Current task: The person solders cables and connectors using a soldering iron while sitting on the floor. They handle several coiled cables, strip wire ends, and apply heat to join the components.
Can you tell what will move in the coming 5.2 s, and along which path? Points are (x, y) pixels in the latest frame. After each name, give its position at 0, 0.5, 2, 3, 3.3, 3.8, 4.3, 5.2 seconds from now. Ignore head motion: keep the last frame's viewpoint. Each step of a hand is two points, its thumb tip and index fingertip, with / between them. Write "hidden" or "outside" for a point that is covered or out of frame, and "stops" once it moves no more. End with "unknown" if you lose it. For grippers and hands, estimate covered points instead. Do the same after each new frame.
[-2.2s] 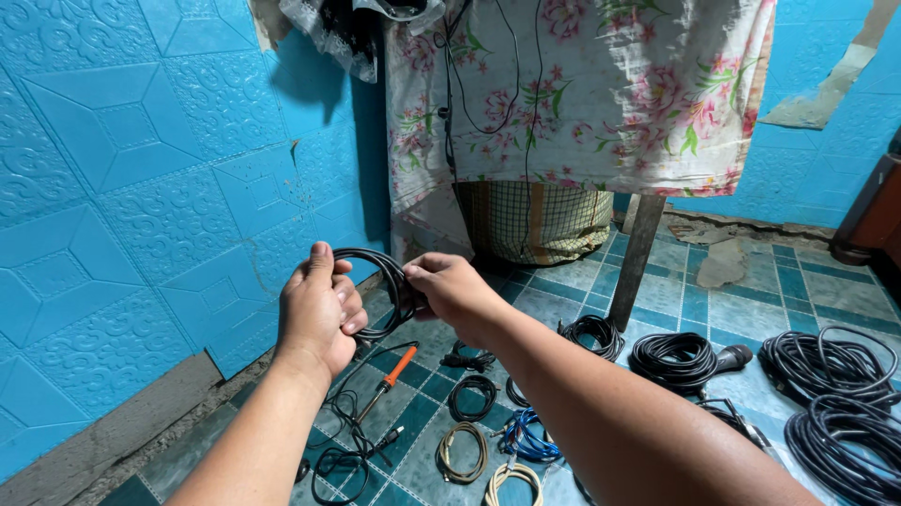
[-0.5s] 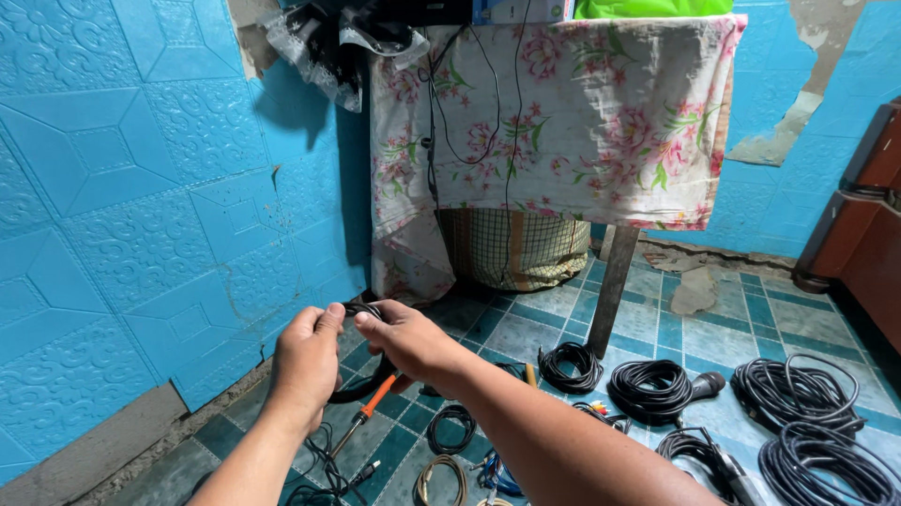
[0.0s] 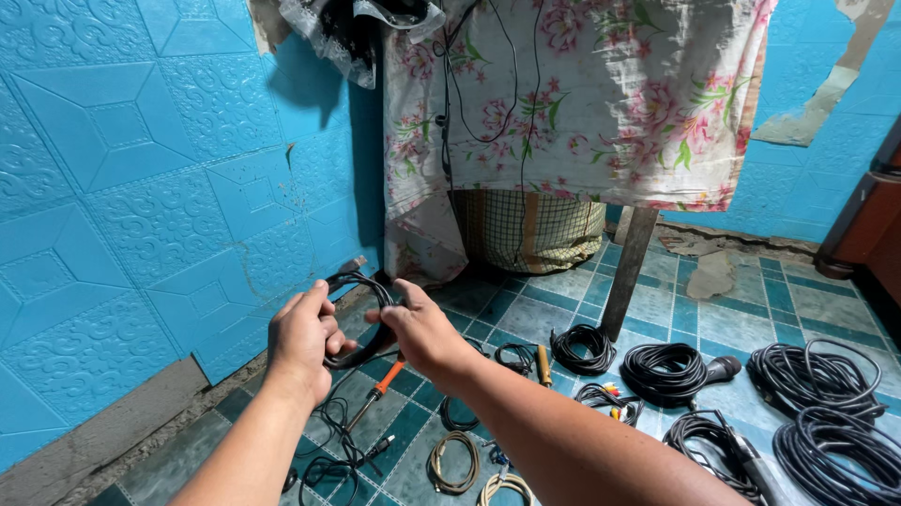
small coiled black cable: (356, 319) (376, 344) (406, 400) (412, 401) stops
orange soldering iron with black cord: (384, 382) (384, 382) (384, 382) (384, 382) (384, 382) (357, 333) (344, 387) (273, 404)
left hand: (318, 283)/(327, 308) (357, 307)/(366, 296) (378, 406)/(381, 397) (380, 421)/(382, 394) (374, 465)/(374, 432) (349, 464)/(349, 441) (312, 485)/(306, 486) (331, 472)/(340, 469)
right hand: (383, 308)/(373, 280) (401, 331)/(396, 261) (423, 399)/(430, 381) (428, 410)/(428, 382) (405, 441)/(388, 418) (394, 474)/(383, 440) (373, 484)/(361, 450) (315, 393)/(320, 385)

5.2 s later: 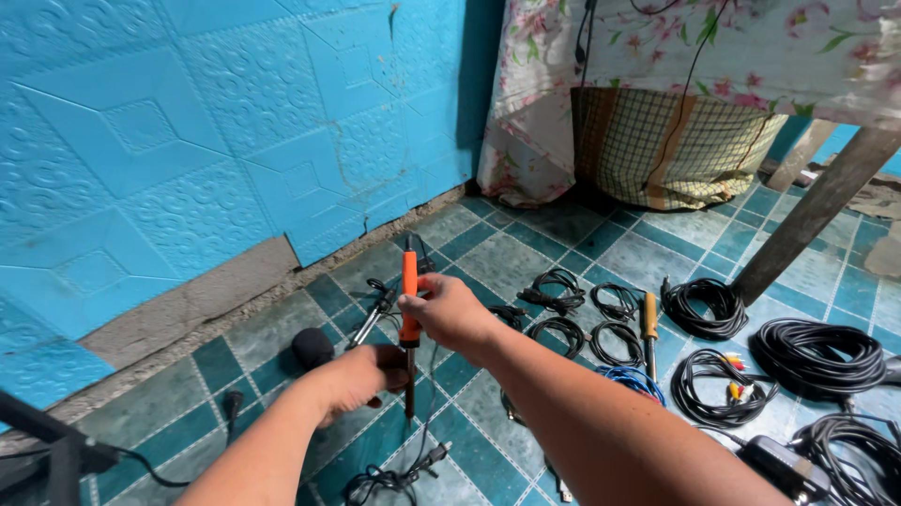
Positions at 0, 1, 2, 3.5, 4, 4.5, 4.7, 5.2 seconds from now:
orange soldering iron with black cord: (410, 316) (447, 255) (436, 246) (442, 290) (441, 285) (470, 295) (471, 299) (479, 302)
left hand: (405, 379)/(413, 378) (349, 191)/(361, 206) (409, 303)/(403, 299) (383, 234)/(386, 247) (396, 252)/(404, 264) (418, 279)/(424, 258) (408, 280)/(420, 262) (364, 269)/(377, 266)
right hand: (398, 298)/(402, 290) (398, 238)/(401, 206) (385, 191)/(393, 200) (380, 251)/(389, 255) (397, 212)/(402, 245) (439, 272)/(430, 267) (432, 279)/(433, 274) (436, 278)/(437, 276)

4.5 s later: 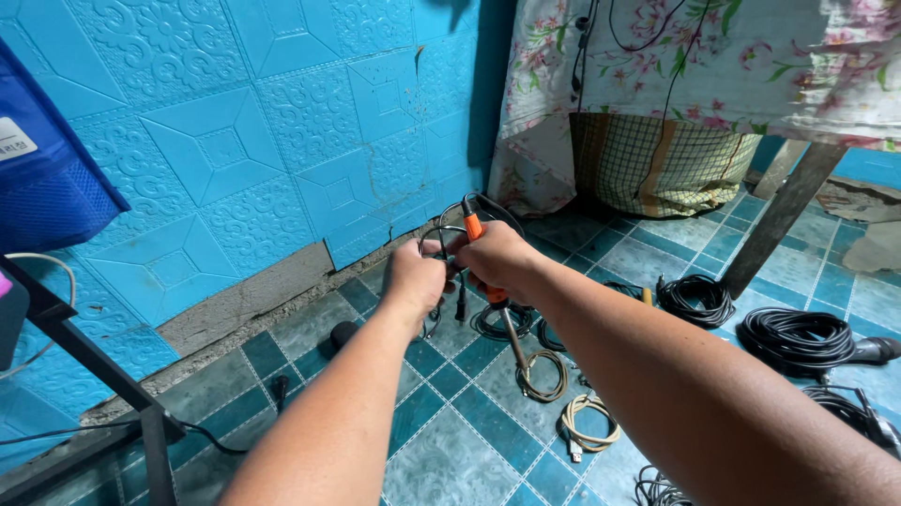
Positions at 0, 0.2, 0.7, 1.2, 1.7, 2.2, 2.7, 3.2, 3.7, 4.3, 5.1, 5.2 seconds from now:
orange soldering iron with black cord: (487, 270) (487, 272) (493, 275) (484, 280) (503, 284) (502, 273) (487, 316) (493, 302) (478, 332) (490, 320) (481, 333) (474, 334)
left hand: (440, 267)/(444, 250) (433, 266)/(442, 252) (396, 258)/(406, 256) (429, 283)/(430, 260) (406, 265)/(416, 228) (413, 253)/(422, 235) (409, 231)/(428, 218) (407, 248)/(412, 263) (409, 224)/(422, 218) (404, 312)/(416, 312) (386, 279)/(396, 262) (396, 284)/(402, 276)
right hand: (458, 258)/(451, 256) (453, 264)/(453, 260) (456, 263)/(457, 262) (442, 268)/(445, 261) (455, 260)/(469, 275) (458, 243)/(466, 255) (434, 278)/(428, 279) (446, 260)/(449, 271) (434, 300)/(427, 300) (447, 274)/(443, 280) (436, 307)/(430, 307) (432, 297)/(427, 297)

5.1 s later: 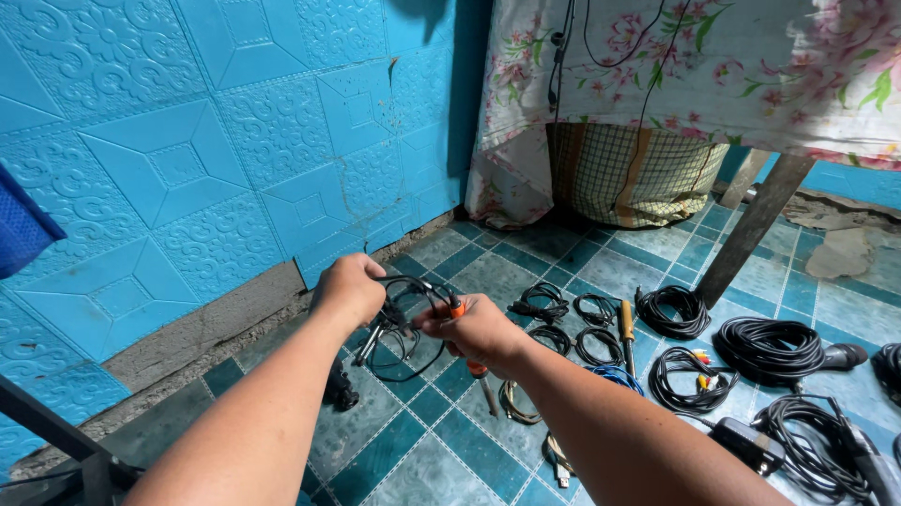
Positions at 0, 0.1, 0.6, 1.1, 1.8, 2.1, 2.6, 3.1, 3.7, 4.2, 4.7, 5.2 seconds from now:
orange soldering iron with black cord: (470, 351) (464, 352) (477, 355) (473, 400) (453, 415) (477, 416) (471, 421) (474, 412) (466, 411) (493, 379) (528, 369) (565, 367)
left hand: (369, 295)/(379, 277) (380, 300)/(386, 292) (381, 280)/(391, 281) (377, 274)/(371, 296) (397, 310)/(401, 317) (399, 292)/(401, 299) (367, 259)/(381, 272) (402, 255)/(404, 269) (463, 212)/(472, 228) (536, 221)/(534, 245) (578, 209)/(575, 209) (623, 250)/(620, 247)
right hand: (423, 326)/(417, 325) (419, 315)/(414, 315) (447, 309)/(443, 307) (434, 351)/(447, 355) (435, 351)/(443, 306) (409, 298)/(411, 292) (458, 178)/(449, 185) (432, 277)/(421, 250) (488, 159)/(467, 173) (627, 167)/(619, 150) (682, 208)/(675, 180) (656, 225)/(646, 225)

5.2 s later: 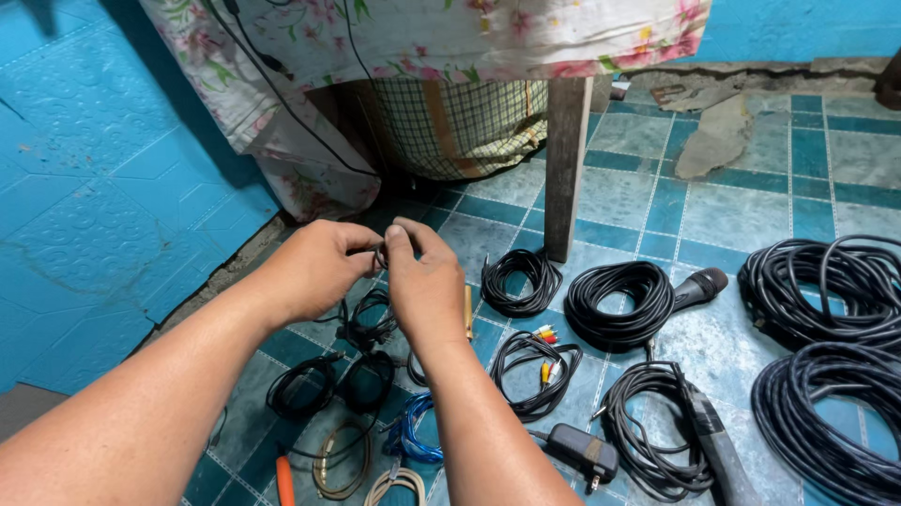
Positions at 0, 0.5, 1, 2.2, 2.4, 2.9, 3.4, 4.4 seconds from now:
orange soldering iron with black cord: (286, 484) outside outside outside outside outside outside outside
left hand: (379, 260)/(386, 251) (342, 275)/(354, 276) (252, 302)/(268, 319) outside/(72, 469) outside outside (13, 375)/(57, 299) outside
right hand: (394, 222)/(397, 217) (436, 203)/(418, 231) (443, 208)/(421, 229) (143, 361)/(178, 340) (155, 362)/(195, 345) (206, 409)/(246, 383) outside outside

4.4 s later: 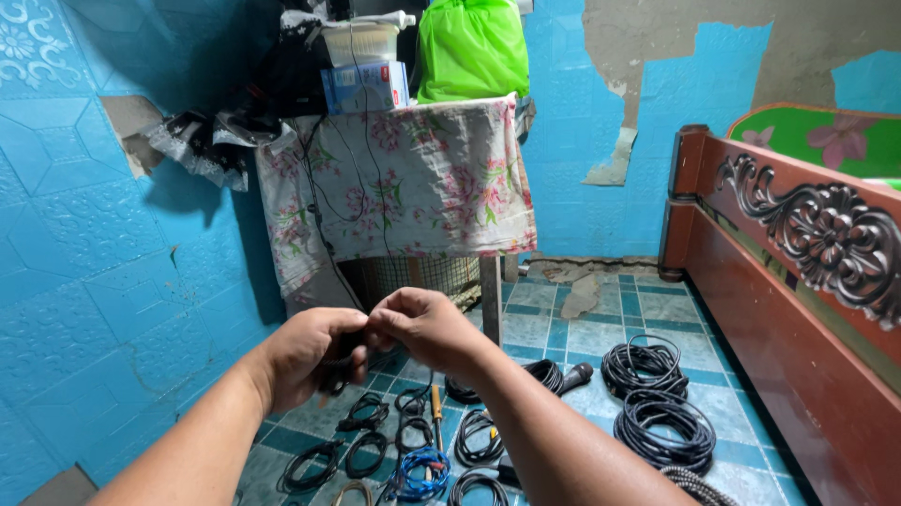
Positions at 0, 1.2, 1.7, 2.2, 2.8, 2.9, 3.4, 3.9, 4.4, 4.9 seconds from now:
orange soldering iron with black cord: (348, 354) outside outside (383, 364) (371, 348) (365, 351) (357, 355) (344, 389) (353, 383) (365, 364)
left hand: (364, 317)/(381, 342) (369, 346)/(377, 336) (380, 338)/(374, 296) (358, 351)/(369, 342) (357, 359)/(370, 341) (351, 360)/(362, 343) (324, 360)/(341, 343) (358, 343)/(374, 359) (356, 322)/(367, 341) (364, 334)/(379, 359)
right hand: (373, 311)/(369, 317) (383, 319)/(394, 333) (391, 310)/(394, 335) (381, 336)/(375, 361) (381, 328)/(378, 343) (376, 330)/(374, 347) (367, 333)/(368, 342) (364, 353)/(369, 356) (375, 322)/(380, 344) (387, 341)/(395, 368)

